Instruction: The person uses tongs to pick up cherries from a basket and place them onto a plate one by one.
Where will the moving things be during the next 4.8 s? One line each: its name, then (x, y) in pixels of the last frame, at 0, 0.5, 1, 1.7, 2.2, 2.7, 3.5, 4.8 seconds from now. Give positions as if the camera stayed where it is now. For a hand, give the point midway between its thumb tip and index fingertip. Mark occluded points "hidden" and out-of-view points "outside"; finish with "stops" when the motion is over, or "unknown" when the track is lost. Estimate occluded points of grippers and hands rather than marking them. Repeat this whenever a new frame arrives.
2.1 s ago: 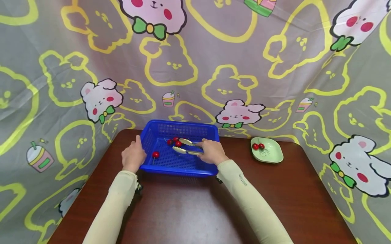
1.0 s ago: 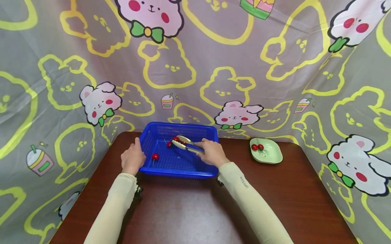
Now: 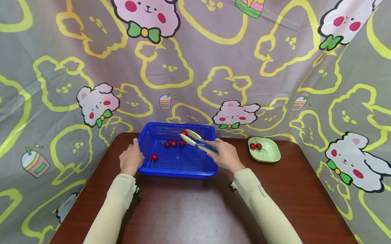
metal tongs with cream tips: (197, 141) (205, 141) (214, 141) (223, 142) (227, 142) (236, 141) (261, 142) (275, 152)
red cherry: (184, 133) (191, 132) (200, 131) (209, 130) (211, 130) (222, 128) (248, 129) (266, 141)
right hand: (205, 148) (213, 148) (222, 148) (231, 150) (234, 151) (245, 150) (268, 152) (282, 161)

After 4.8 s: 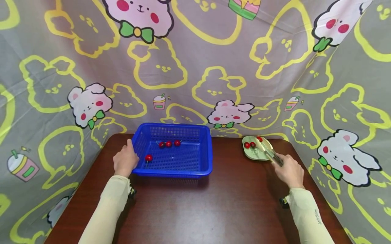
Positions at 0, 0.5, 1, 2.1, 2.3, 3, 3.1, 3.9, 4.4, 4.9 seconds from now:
metal tongs with cream tips: (268, 150) (268, 154) (267, 154) (267, 154) (267, 154) (267, 154) (267, 154) (256, 144) (220, 145) (195, 144)
right hand: (275, 159) (275, 162) (274, 164) (274, 164) (274, 164) (274, 162) (274, 162) (263, 154) (228, 152) (204, 150)

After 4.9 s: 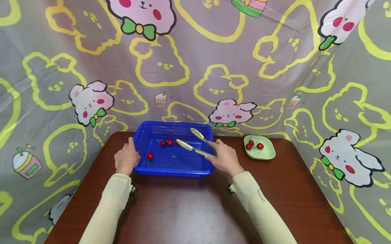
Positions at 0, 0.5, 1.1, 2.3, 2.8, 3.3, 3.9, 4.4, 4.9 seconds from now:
metal tongs with cream tips: (197, 143) (187, 144) (188, 147) (186, 140) (185, 138) (186, 138) (189, 135) (196, 134) (210, 135)
red cherry: (178, 142) (178, 142) (178, 142) (174, 133) (174, 130) (175, 130) (178, 124) (185, 122) (198, 121)
right hand: (206, 149) (194, 148) (193, 152) (192, 146) (192, 145) (193, 145) (195, 141) (203, 141) (217, 142)

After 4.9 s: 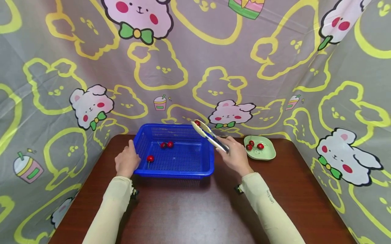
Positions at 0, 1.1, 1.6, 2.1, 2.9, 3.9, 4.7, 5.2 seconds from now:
metal tongs with cream tips: (210, 136) (238, 138) (256, 140) (263, 146) (268, 154) stops
red cherry: (197, 123) (226, 125) (245, 126) (253, 132) (258, 141) (257, 147) stops
right hand: (216, 143) (244, 147) (262, 149) (270, 155) (274, 162) stops

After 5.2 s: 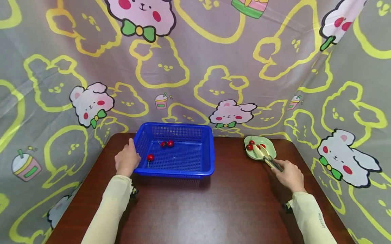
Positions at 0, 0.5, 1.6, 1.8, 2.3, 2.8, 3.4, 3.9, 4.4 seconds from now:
metal tongs with cream tips: (267, 157) (268, 155) (247, 143) (235, 143) (213, 143) (194, 145) (181, 149) stops
right hand: (273, 165) (274, 164) (256, 153) (244, 153) (222, 152) (204, 151) (188, 152) (188, 152) (185, 152)

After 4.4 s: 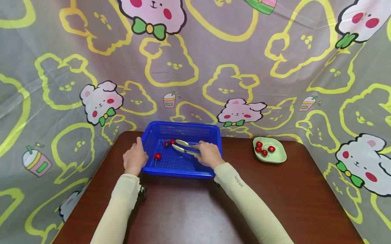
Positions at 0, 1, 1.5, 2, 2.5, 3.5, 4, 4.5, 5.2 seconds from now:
metal tongs with cream tips: (187, 148) (189, 143) (195, 141) (210, 139) (231, 140) (285, 153) (287, 161) (286, 161) (287, 157)
red cherry: (173, 142) (174, 135) (179, 131) (192, 126) (213, 124) (269, 136) (273, 146) stops
right hand: (193, 151) (197, 150) (203, 148) (219, 147) (240, 148) (293, 163) (296, 172) stops

